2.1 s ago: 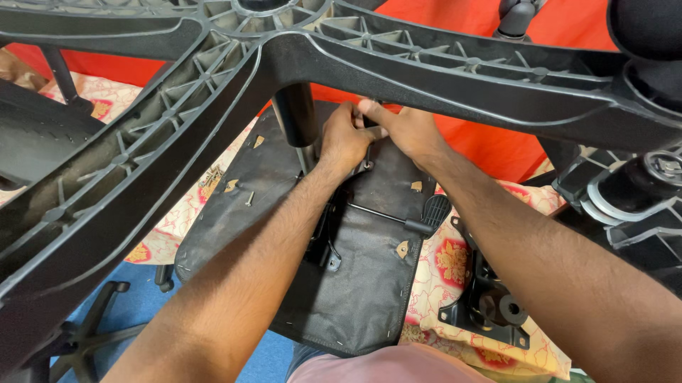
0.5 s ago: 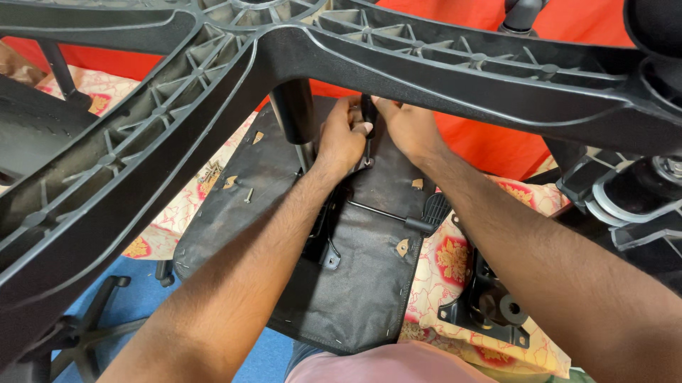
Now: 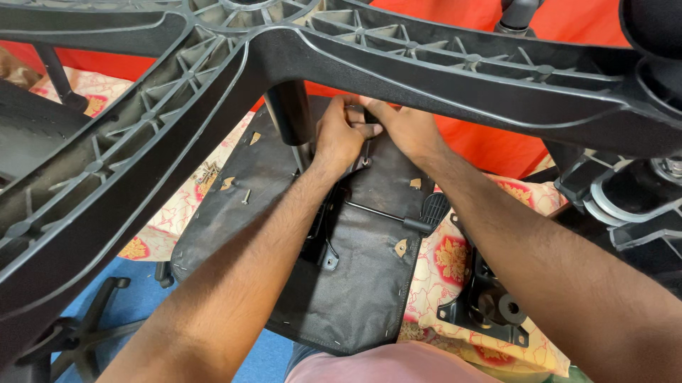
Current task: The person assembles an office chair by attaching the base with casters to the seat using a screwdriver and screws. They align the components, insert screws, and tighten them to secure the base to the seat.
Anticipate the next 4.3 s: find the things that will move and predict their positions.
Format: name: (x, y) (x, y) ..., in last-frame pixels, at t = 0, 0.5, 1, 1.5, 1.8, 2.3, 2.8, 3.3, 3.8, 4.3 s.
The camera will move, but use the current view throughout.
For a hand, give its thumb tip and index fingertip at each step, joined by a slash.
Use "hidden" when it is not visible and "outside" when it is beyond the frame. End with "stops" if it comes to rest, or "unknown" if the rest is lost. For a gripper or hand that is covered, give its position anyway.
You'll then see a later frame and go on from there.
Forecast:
left hand: (375, 131)/(358, 105) (382, 131)/(363, 111) (381, 126)/(363, 103) (384, 125)/(370, 91) (387, 127)/(370, 96) (383, 127)/(370, 99) (378, 123)/(371, 93) (376, 125)/(365, 92) (374, 126)/(355, 100) (379, 122)/(362, 100)

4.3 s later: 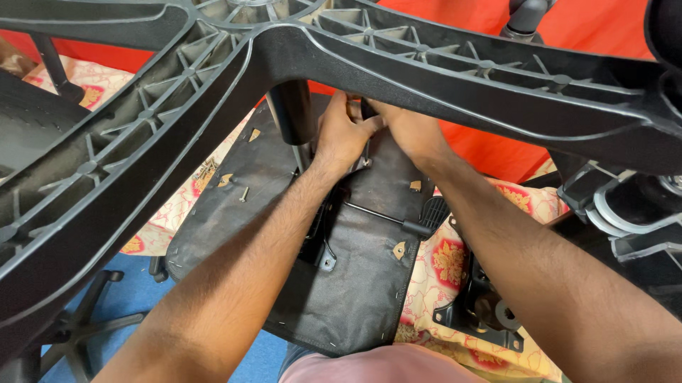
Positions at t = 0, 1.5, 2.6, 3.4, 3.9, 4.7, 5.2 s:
black-handled screwdriver: (369, 115) (371, 119) (373, 120) (376, 121) (374, 120) (373, 129) (376, 128)
left hand: (381, 122)/(364, 100) (383, 124)/(371, 98) (383, 131)/(370, 112) (381, 129)/(379, 102) (378, 129)/(374, 109) (378, 150)/(366, 130) (365, 161)/(358, 160)
right hand: (372, 96)/(373, 89) (372, 99)/(372, 93) (376, 103)/(374, 99) (382, 94)/(379, 91) (381, 95)/(378, 95) (381, 102)/(382, 97) (398, 110)/(397, 109)

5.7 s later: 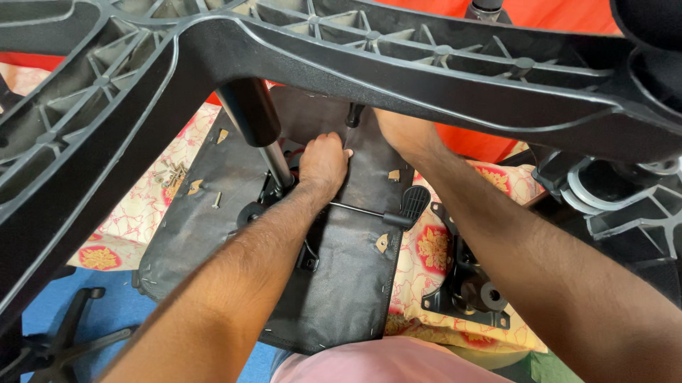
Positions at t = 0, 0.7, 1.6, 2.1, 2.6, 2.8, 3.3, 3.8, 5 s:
black-handled screwdriver: (353, 119) (343, 121) (349, 117) (350, 106) (349, 109) (370, 122) (399, 144) (419, 161) (279, 277)
left hand: (351, 155)/(335, 149) (356, 154)/(332, 157) (356, 106)/(349, 87) (361, 111)/(348, 88) (359, 121)/(348, 99) (356, 150)/(352, 125) (351, 163)/(357, 152) (353, 164)/(358, 157) (208, 197)/(202, 194)
right hand: (371, 93)/(372, 87) (351, 97)/(356, 88) (351, 84)/(350, 77) (351, 82)/(349, 79) (355, 96)/(358, 81) (373, 89)/(379, 72) (420, 92)/(423, 90) (450, 105)/(451, 97) (329, 182)/(333, 173)

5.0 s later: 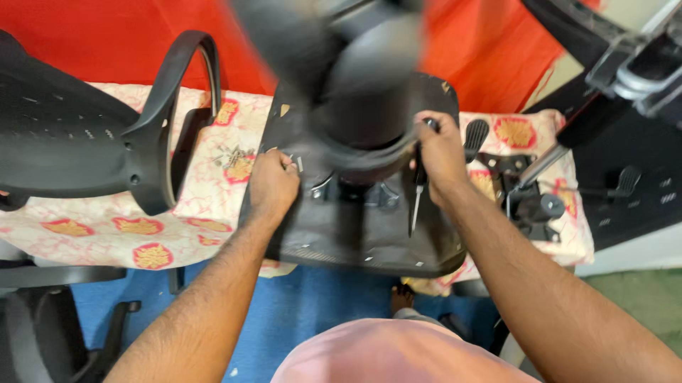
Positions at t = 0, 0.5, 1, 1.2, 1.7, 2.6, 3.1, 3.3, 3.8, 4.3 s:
black-handled screwdriver: (420, 176) (288, 200) (269, 171) (274, 168) (251, 175) stops
five-leg chair base with gas lift and mounting plate: (357, 74) (357, 74) (357, 74) (357, 74) (364, 26) (377, 133) (597, 349) outside outside outside
left hand: (292, 168)/(285, 167) (307, 196)/(304, 210) (291, 171)/(290, 181) (294, 180)/(278, 175) (355, 208)/(336, 180) (350, 274)/(345, 233) (398, 345)/(416, 301) (465, 372)/(497, 331) outside outside
right hand: (417, 123)/(415, 118) (317, 187)/(326, 169) (297, 195)/(299, 177) (353, 134)/(373, 115) (357, 26)/(371, 26) (413, 66)/(427, 54) (664, 264)/outside outside outside outside

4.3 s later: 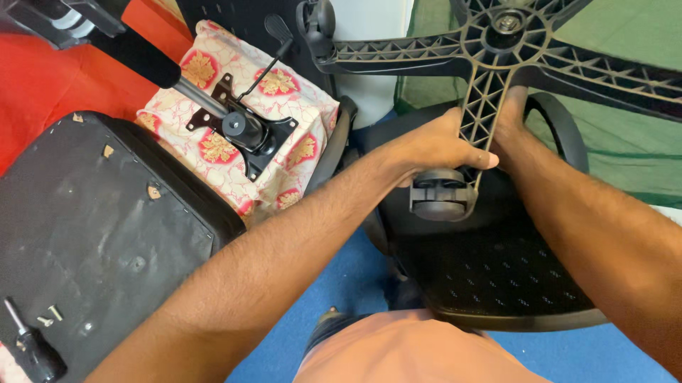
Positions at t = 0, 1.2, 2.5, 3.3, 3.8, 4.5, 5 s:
black-handled screwdriver: (32, 343) (32, 343) (53, 327) outside (33, 372) outside outside
five-leg chair base with gas lift and mounting plate: (501, 59) (502, 121) hidden hidden hidden hidden hidden
black seat cushion with white corner tuft: (101, 239) (101, 239) (101, 239) (101, 239) (101, 239) (157, 240) (159, 248)
silver screw: (45, 321) (45, 321) (45, 321) outside hidden hidden hidden
silver screw: (55, 313) (55, 313) (55, 313) outside hidden hidden hidden
left hand: (492, 163)/(482, 125) (399, 182)/(389, 162) (47, 352)/(19, 355) outside outside (24, 348)/(70, 346) (6, 363)/(54, 356)
right hand: (480, 78)/(485, 69) (487, 129)/(487, 130) (50, 347)/(40, 315) outside outside (180, 203)/(214, 178) (159, 211)/(196, 207)

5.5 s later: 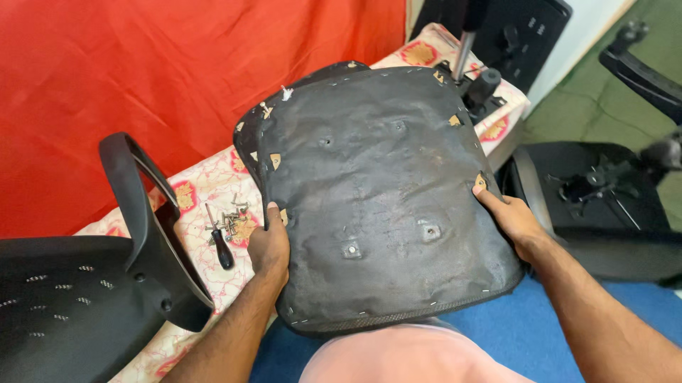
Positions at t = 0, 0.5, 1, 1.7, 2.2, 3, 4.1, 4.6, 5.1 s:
black seat cushion with white corner tuft: (384, 197) (419, 329) outside outside outside outside outside hidden hidden
left hand: (273, 205)/(276, 233) (318, 261)/(306, 274) (452, 331)/(438, 335) outside outside outside outside/(559, 375) (454, 362)/(423, 307) (463, 251)/(427, 211)
right hand: (477, 189)/(476, 208) (525, 379)/outside outside outside outside outside outside (521, 350)/(547, 304) (496, 224)/(511, 187)

